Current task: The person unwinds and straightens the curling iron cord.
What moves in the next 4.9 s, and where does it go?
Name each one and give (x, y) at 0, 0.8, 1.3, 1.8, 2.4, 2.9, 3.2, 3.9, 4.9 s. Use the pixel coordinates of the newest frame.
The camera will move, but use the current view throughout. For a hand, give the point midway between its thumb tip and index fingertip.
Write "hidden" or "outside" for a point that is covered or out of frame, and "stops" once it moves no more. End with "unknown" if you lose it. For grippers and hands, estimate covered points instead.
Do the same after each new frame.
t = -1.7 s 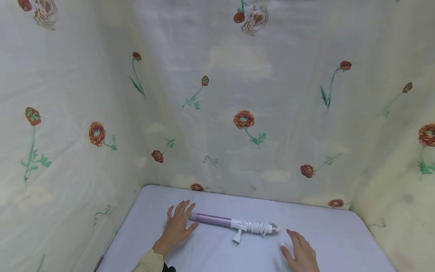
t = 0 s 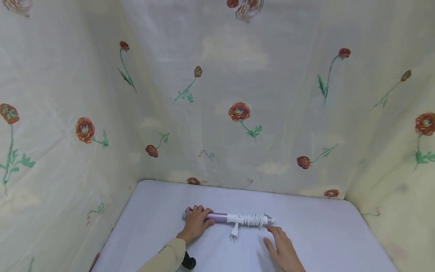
purple and white curling iron with cord: (228, 218) (222, 205) (224, 203) (223, 205) (224, 210) (221, 211) (220, 212) (220, 218) (221, 218)
left hand: (223, 210) (215, 199) (216, 198) (216, 199) (217, 203) (214, 203) (213, 204) (213, 209) (212, 209)
right hand: (269, 225) (249, 219) (241, 204) (242, 208) (251, 207) (249, 200) (253, 197) (260, 207) (261, 221)

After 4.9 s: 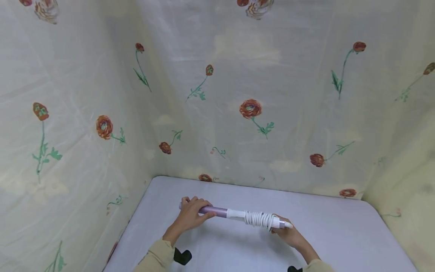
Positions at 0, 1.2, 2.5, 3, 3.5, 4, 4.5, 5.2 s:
purple and white curling iron with cord: (232, 214) (231, 204) (232, 209) (233, 210) (232, 210) (231, 213) stops
right hand: (272, 219) (257, 230) (261, 218) (262, 213) (264, 204) (267, 197) (269, 195) (272, 203)

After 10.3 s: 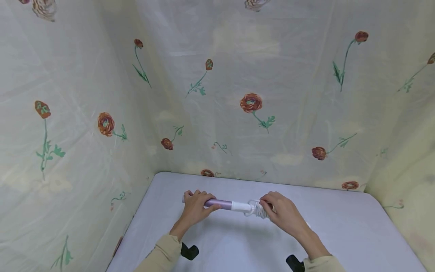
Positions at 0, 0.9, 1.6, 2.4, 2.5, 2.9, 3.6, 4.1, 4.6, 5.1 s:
right hand: (265, 199) (272, 192) (277, 196) (271, 214) (270, 216) (266, 222) (268, 222) (272, 216) (275, 200) (279, 190)

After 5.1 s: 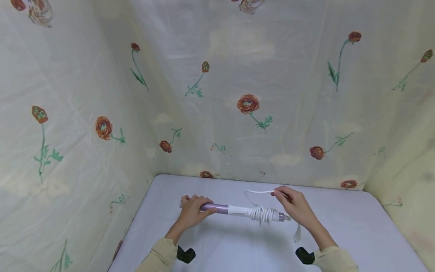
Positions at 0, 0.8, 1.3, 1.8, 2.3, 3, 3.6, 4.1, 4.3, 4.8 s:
right hand: (277, 190) (279, 195) (278, 209) (270, 223) (268, 214) (266, 214) (268, 210) (270, 203) (272, 198) (276, 188)

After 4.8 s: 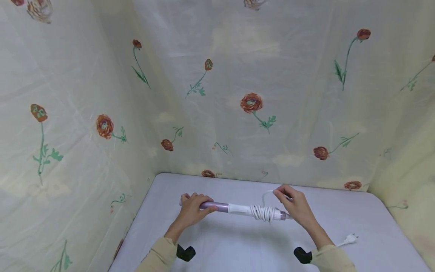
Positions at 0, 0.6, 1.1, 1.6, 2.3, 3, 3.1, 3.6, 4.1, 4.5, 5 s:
right hand: (279, 189) (277, 193) (274, 209) (266, 217) (269, 229) (274, 218) (275, 216) (282, 199) (284, 191) (281, 203) (273, 227)

